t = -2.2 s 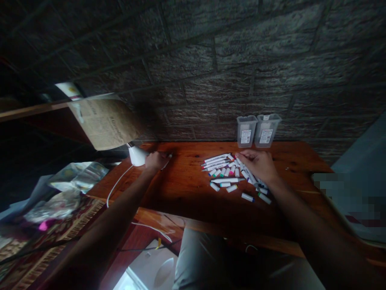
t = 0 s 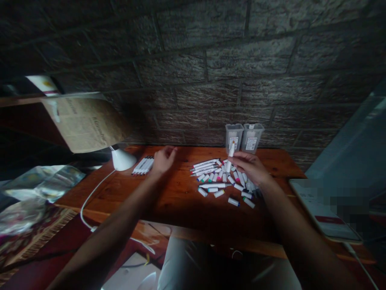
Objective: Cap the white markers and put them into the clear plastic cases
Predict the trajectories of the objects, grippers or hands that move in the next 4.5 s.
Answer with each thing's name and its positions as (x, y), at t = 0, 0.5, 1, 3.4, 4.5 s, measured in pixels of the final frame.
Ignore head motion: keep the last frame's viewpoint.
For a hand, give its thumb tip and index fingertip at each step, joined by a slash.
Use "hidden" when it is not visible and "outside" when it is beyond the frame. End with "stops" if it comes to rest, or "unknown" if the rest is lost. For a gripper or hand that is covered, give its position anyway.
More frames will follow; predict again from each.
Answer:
white marker: (232, 151) (232, 150) (212, 163) (155, 167) (153, 166)
left hand: (176, 150)/(174, 151) (206, 155)/(206, 165) (209, 159)/(207, 165) (154, 160)/(150, 160) (155, 164)/(150, 165)
right hand: (229, 159)/(228, 158) (230, 154)/(232, 154) (220, 172)/(211, 166) (218, 174)/(215, 163) (220, 171)/(218, 161)

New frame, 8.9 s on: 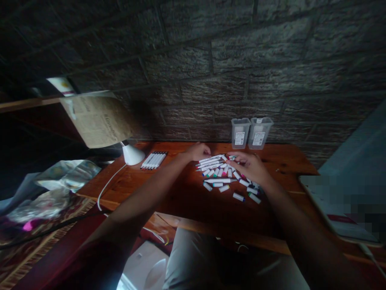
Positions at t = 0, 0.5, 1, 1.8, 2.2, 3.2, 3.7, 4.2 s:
white marker: (209, 159) (215, 154) (231, 150) (249, 147) (247, 145) (172, 143) (167, 162) (160, 164)
left hand: (210, 157)/(210, 158) (206, 159)/(208, 159) (226, 156)/(228, 153) (227, 166)/(227, 156) (223, 164)/(225, 157) (177, 139)/(172, 147) (171, 158)/(165, 158) (166, 159)/(162, 158)
right hand: (228, 162)/(227, 156) (228, 162)/(226, 157) (238, 146)/(236, 153) (253, 139)/(255, 151) (252, 139)/(254, 149) (229, 157)/(230, 143) stops

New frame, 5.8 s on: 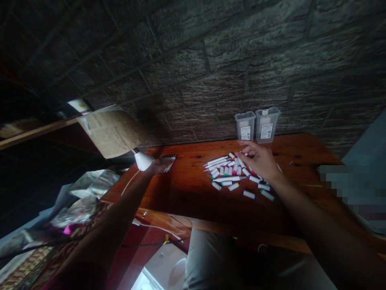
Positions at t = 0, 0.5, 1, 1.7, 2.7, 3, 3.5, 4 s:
white marker: (216, 161) (216, 161) (216, 161) (216, 161) (221, 144) (230, 150) (231, 152) (220, 153)
right hand: (237, 153)/(237, 143) (237, 153)/(237, 143) (238, 151)/(238, 142) (239, 151)/(238, 149) (242, 146)/(240, 145) (232, 154)/(232, 152) (235, 157)/(229, 150) (228, 160)/(221, 153)

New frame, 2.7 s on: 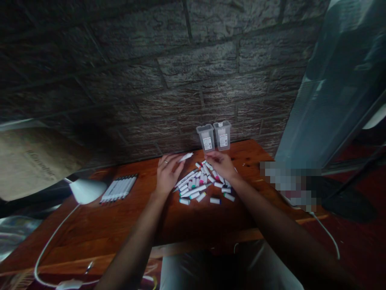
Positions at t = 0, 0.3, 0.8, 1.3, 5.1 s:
white marker: (185, 158) (194, 163) (194, 165) (184, 167) (127, 190)
left hand: (184, 163)/(185, 158) (193, 168)/(194, 163) (184, 160)/(189, 164) (185, 163)/(185, 164) (145, 174)/(133, 171)
right hand: (204, 157)/(203, 156) (195, 166)/(196, 164) (199, 168)/(192, 163) (193, 172)/(185, 167) (201, 163)/(201, 156)

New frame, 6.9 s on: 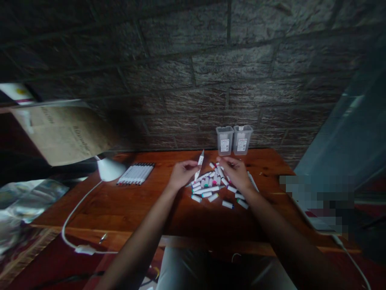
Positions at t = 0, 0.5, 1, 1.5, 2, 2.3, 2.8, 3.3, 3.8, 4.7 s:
white marker: (200, 164) (154, 174) (149, 174) stops
white marker: hidden (199, 179) (199, 179) (199, 179) (199, 179) (199, 179) (199, 179) (199, 179) (198, 170) (220, 151)
left hand: (200, 167)/(200, 165) (159, 172)/(156, 174) (133, 167)/(132, 167) (126, 176)/(126, 177) (128, 176)/(129, 176) (127, 175)/(129, 175) (186, 171)/(186, 171) (201, 176)/(198, 179) (194, 176)/(192, 176) (204, 150)/(203, 149)

